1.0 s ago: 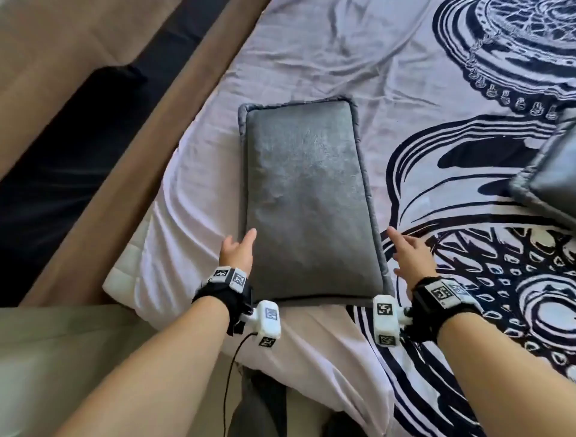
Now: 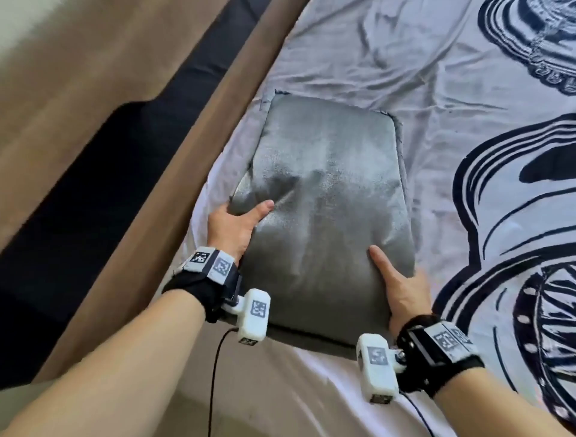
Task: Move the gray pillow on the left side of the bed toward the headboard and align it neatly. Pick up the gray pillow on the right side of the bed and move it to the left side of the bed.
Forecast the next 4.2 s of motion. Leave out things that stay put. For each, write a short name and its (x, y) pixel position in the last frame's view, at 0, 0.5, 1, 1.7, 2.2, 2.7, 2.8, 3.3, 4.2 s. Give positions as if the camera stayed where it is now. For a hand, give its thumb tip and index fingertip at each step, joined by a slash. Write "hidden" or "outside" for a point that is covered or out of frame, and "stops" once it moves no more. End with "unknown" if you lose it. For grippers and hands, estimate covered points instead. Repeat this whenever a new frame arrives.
gray pillow: (324, 212) (263, 177) (262, 183) stops
left hand: (273, 203)/(257, 198) (205, 155)/(192, 166) (198, 189)/(188, 181) (268, 168)/(270, 168) (545, 199)/(551, 207) unknown
right hand: (369, 250)/(382, 246) (278, 189)/(302, 197) (258, 215)/(290, 222) (393, 188)/(396, 200) outside unknown

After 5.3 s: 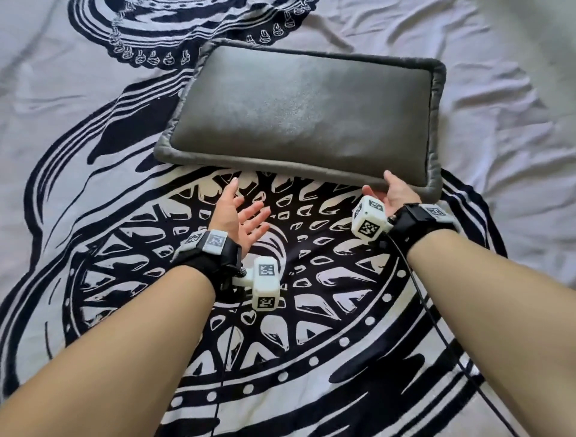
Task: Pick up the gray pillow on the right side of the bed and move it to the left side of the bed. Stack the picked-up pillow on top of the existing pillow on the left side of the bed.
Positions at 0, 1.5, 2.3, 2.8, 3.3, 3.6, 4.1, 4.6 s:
gray pillow: (308, 113) (225, 264) (88, 318) outside hidden hidden outside outside
left hand: (240, 181)/(247, 197) (120, 299)/(137, 307) outside unknown
right hand: (377, 172)/(373, 185) (261, 203)/(278, 214) (57, 223)/(123, 246) unknown

